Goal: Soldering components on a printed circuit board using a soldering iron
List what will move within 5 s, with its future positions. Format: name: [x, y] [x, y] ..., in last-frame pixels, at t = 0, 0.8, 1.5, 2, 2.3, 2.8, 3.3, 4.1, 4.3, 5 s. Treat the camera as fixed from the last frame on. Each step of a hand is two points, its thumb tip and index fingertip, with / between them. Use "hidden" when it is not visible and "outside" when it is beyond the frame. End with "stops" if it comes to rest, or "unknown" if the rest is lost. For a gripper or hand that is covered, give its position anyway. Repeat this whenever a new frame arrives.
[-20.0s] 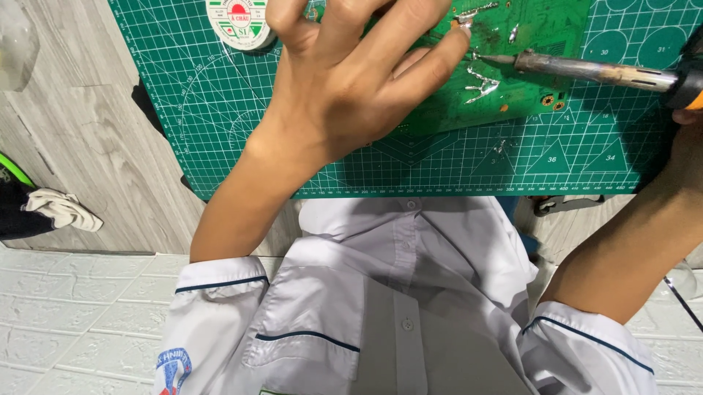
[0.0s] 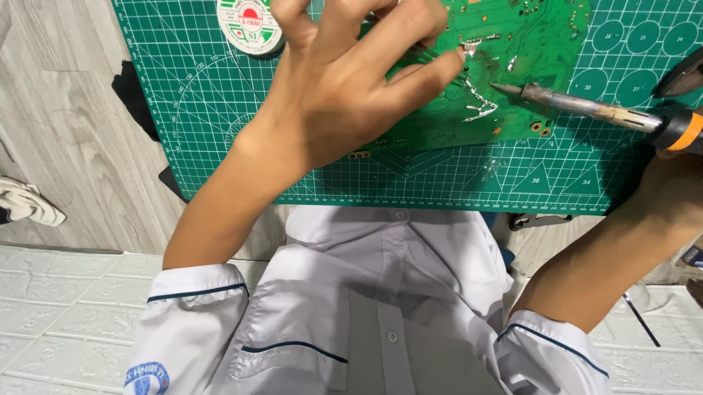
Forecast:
thin solder wire: [237, 66] hidden hidden [453, 77] [444, 96] [431, 107] [442, 98] [443, 110] [444, 105] [441, 97]
left hand: [430, 26]/[444, 60] [409, 102]/[429, 115] [453, 75]/[444, 72] [415, 78]/[434, 81] [420, 93]/[426, 94] [424, 112]/[418, 104] [440, 108]/[431, 98] [444, 117]/[428, 118] [440, 109]/[425, 109] [437, 89]/[417, 98]

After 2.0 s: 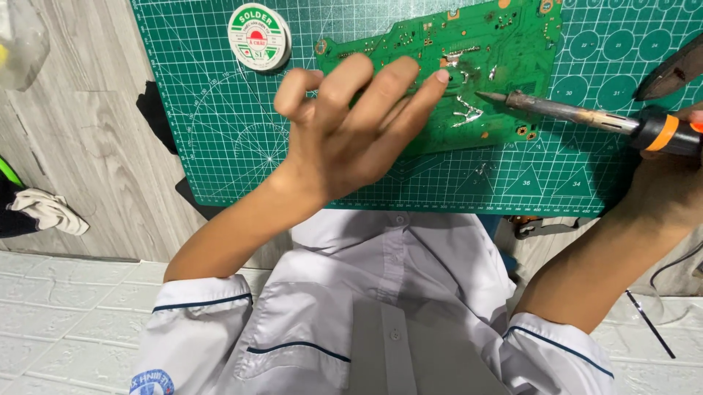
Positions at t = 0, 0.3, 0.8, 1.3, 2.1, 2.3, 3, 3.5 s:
soldering iron with black and orange handle: [604, 121] [600, 123] [595, 121] [589, 120] [588, 125] [590, 126] [597, 123] [602, 124]
thin solder wire: [453, 75] [445, 92] [434, 104] [444, 96] [446, 107] [446, 101] [443, 94] [442, 91]
left hand: [418, 77]/[435, 79] [424, 91]/[428, 91] [428, 109]/[421, 102] [443, 106]/[434, 96] [446, 113]/[432, 114] [442, 106]/[428, 106] [439, 87]/[421, 96] [432, 89]/[417, 97]
right hand: outside/[687, 125] outside/[683, 126] [702, 135]/[676, 123] outside/[669, 121] [702, 133]/[669, 125] [700, 134]/[668, 127] outside/[677, 123] outside/[682, 124]

